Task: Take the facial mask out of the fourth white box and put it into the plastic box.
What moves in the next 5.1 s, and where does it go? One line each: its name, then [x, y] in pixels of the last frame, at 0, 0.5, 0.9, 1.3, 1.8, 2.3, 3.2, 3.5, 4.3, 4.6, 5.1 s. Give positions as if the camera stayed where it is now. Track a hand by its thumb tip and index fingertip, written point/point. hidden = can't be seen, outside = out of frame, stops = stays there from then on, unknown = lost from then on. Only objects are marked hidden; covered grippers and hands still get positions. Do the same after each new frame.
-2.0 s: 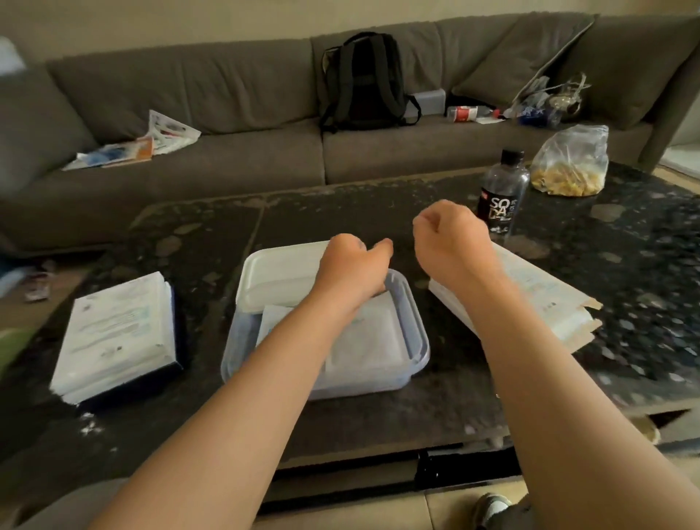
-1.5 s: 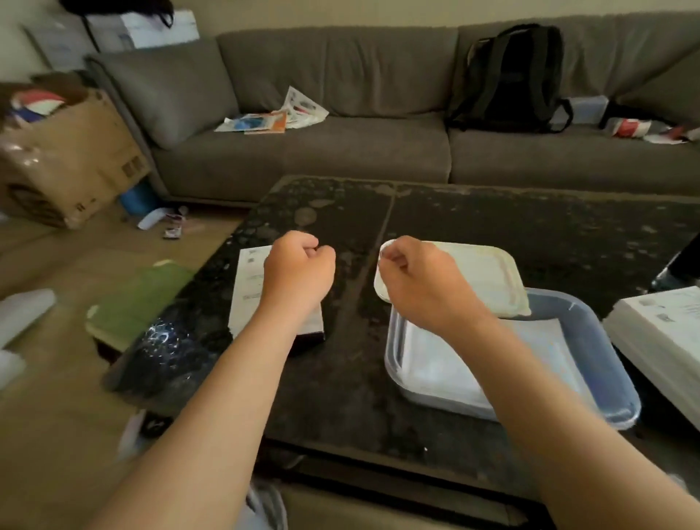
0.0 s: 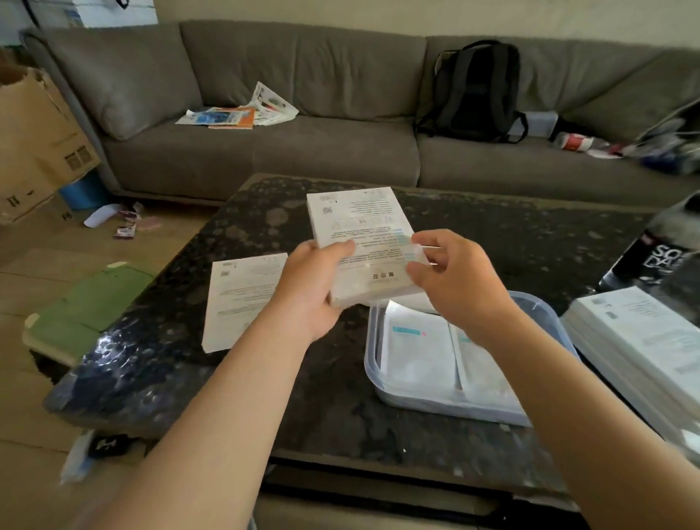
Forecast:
white facial mask box: [364, 243] [424, 256] [423, 258] [417, 260] [416, 260] [403, 256] [399, 244] [411, 243] [413, 244] [416, 248] [430, 259]
left hand: [357, 244]/[346, 233] [441, 256]/[426, 234] [445, 256]/[425, 231] [435, 257]/[415, 234] [434, 258]/[416, 234] [415, 250]/[400, 233] [415, 246]/[399, 231] [423, 250]/[407, 233] [422, 247]/[415, 228] [413, 243]/[420, 231] [425, 247]/[442, 248]
right hand: [407, 260]/[411, 233] [459, 294]/[455, 277] [457, 297]/[453, 292] [451, 299]/[452, 295] [453, 298]/[451, 295] [456, 299]/[456, 296] [478, 255]/[504, 258] [462, 278]/[474, 261] [462, 295]/[470, 253] [462, 295]/[469, 244] [473, 280]/[495, 254]

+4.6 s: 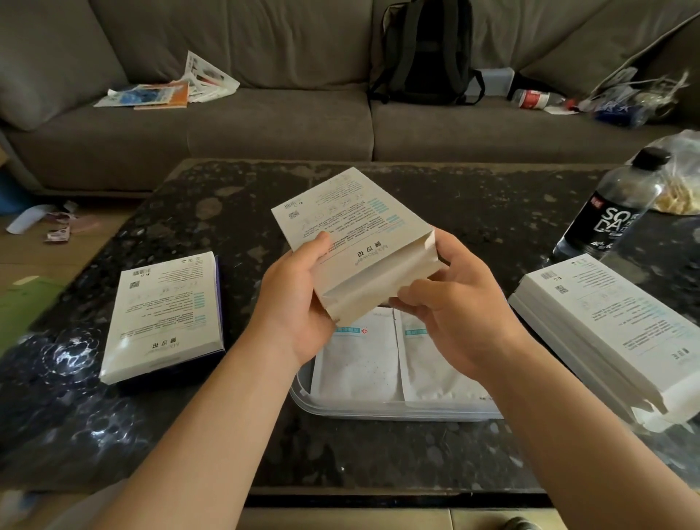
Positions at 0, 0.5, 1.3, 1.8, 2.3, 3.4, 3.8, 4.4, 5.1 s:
white facial mask box: [355, 233] [375, 243] [371, 246] [341, 231] [325, 228] [343, 230] [347, 232] [347, 233] [322, 219]
left hand: [331, 233]/[341, 218] [343, 238]/[367, 236] [340, 242]/[354, 235] [330, 239]/[333, 217] [316, 233]/[318, 218] [341, 245]/[339, 221] [352, 252]/[341, 221] [343, 243]/[340, 223] [309, 228]/[312, 214]
right hand: [389, 292]/[393, 230] [401, 271]/[427, 238] [446, 236]/[423, 236] [396, 256]/[396, 259] [349, 290]/[341, 291] [393, 236]/[390, 208] [421, 237]/[405, 247] [418, 226]/[405, 239] [366, 204]/[363, 236]

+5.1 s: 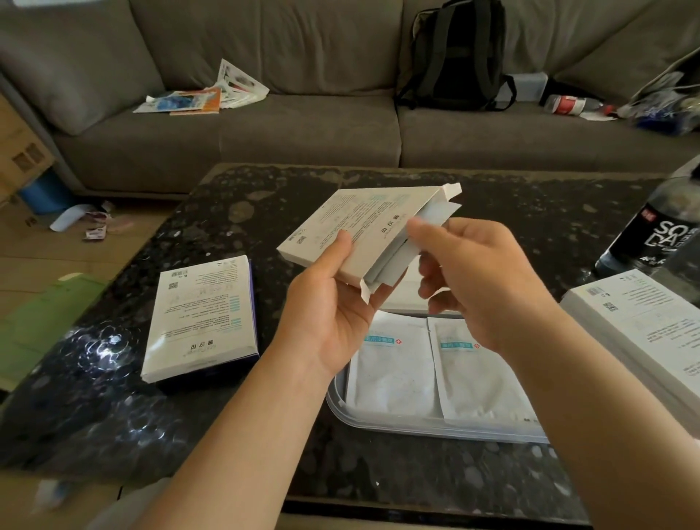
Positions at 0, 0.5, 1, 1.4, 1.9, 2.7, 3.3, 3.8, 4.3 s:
white facial mask box: [363, 227] [354, 217] [310, 214] [315, 218] [318, 219] [321, 224] [327, 225] stops
white facial mask sachet: [418, 238] [404, 224] [443, 229] [479, 289] [455, 270] [442, 313] [406, 348] [392, 357] [383, 366]
left hand: [351, 236]/[352, 222] [336, 225]/[351, 218] [300, 217]/[320, 215] [307, 217]/[313, 215] [307, 220]/[313, 217] [314, 225]/[314, 221] [319, 227]/[320, 224] [325, 228]/[325, 221] [327, 229]/[324, 222]
right hand: [411, 214]/[405, 246] [428, 198]/[405, 221] [496, 209]/[507, 211] [513, 247]/[508, 220] [481, 252]/[468, 249] [450, 274]/[439, 281] [411, 305]/[410, 301] [385, 341]/[393, 303] [378, 399]/[362, 329]

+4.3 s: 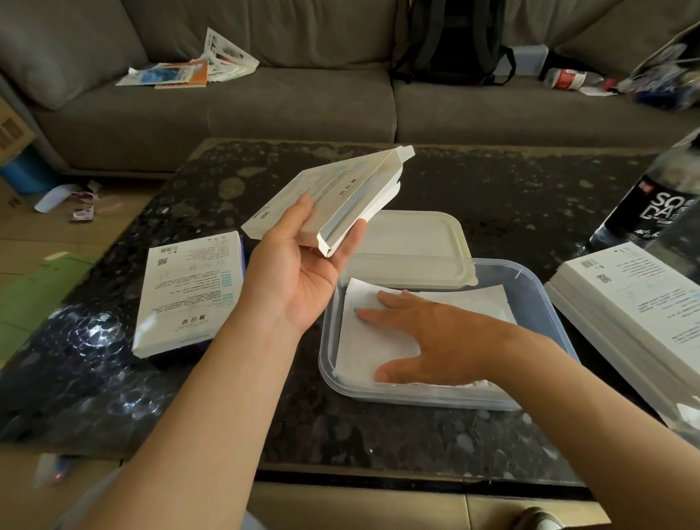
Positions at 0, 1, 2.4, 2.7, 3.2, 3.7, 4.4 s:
white facial mask box: [324, 198] [352, 208] [348, 203] [362, 205] [337, 194] [332, 194] [340, 200]
white facial mask sachet: hidden hidden [422, 224] [428, 209] [440, 162] [520, 267] [443, 314]
left hand: [320, 198]/[316, 193] [339, 204]/[339, 195] [351, 211]/[340, 194] [347, 207]/[353, 200] [323, 197]/[342, 194] [325, 194]/[325, 190] [334, 198]/[329, 195]
right hand: [372, 370]/[356, 303] [424, 210]/[418, 178] [424, 196]/[422, 205] [423, 187]/[409, 214] [491, 126]/[482, 151] [544, 203]/[544, 239] [433, 316]/[428, 286]

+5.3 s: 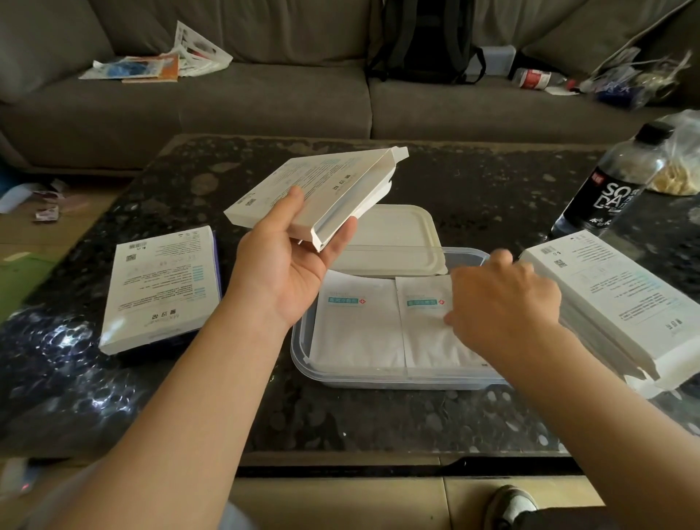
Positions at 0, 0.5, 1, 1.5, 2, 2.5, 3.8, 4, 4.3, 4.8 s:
white facial mask box: [314, 192] [322, 197] [328, 200] [334, 199] [358, 210] [354, 205] [300, 200] [292, 205] stops
white facial mask sachet: hidden hidden hidden hidden hidden hidden [399, 204] [431, 173] [414, 259] [381, 311]
left hand: [308, 190]/[304, 187] [317, 196]/[311, 188] [322, 198]/[316, 191] [322, 196]/[323, 188] [340, 205]/[345, 196] [344, 204]/[346, 189] [305, 199]/[293, 188] [309, 207]/[292, 195] [301, 201]/[282, 191] [304, 203]/[283, 195]
right hand: [454, 314]/[460, 283] [391, 347]/[406, 289] [387, 347]/[396, 288] [405, 235]/[409, 234] [377, 257]/[368, 217] [374, 256]/[374, 240] [437, 196]/[436, 199] [480, 161]/[482, 166] [445, 214]/[444, 224] [377, 283]/[372, 247]

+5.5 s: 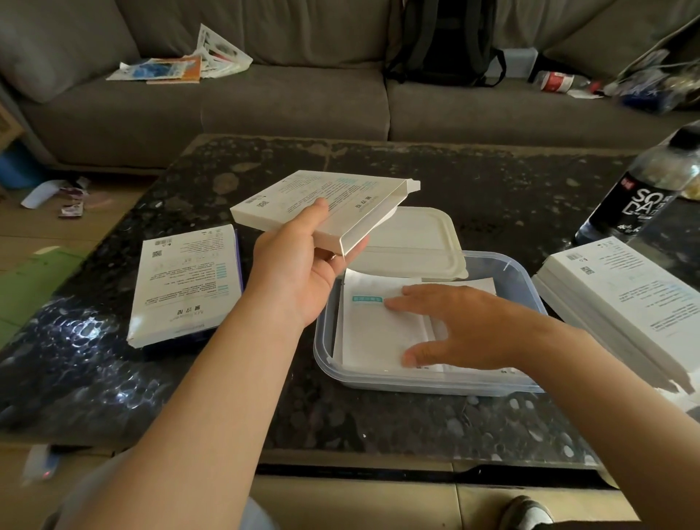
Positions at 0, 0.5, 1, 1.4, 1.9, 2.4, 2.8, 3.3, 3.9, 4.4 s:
white facial mask box: [322, 204] [323, 204] [326, 205] [328, 204] [342, 211] [362, 218] [358, 219] [333, 205] [311, 201] [318, 203]
white facial mask sachet: hidden hidden hidden hidden hidden hidden [388, 255] [411, 210] [475, 291] [468, 330]
left hand: [333, 203]/[313, 193] [333, 202]/[312, 194] [336, 207]/[316, 196] [337, 207]/[317, 196] [339, 197]/[330, 196] [357, 214]/[352, 200] [352, 214]/[348, 202] [340, 204]/[324, 192] [327, 203]/[303, 191] [332, 206]/[308, 193]
right hand: [398, 351]/[384, 295] [374, 357]/[361, 288] [368, 358]/[353, 294] [371, 353]/[358, 291] [401, 248]/[392, 210] [391, 264]/[377, 240] [413, 251]/[406, 251] [465, 189]/[464, 188] [470, 228]/[462, 242] [424, 303]/[423, 271]

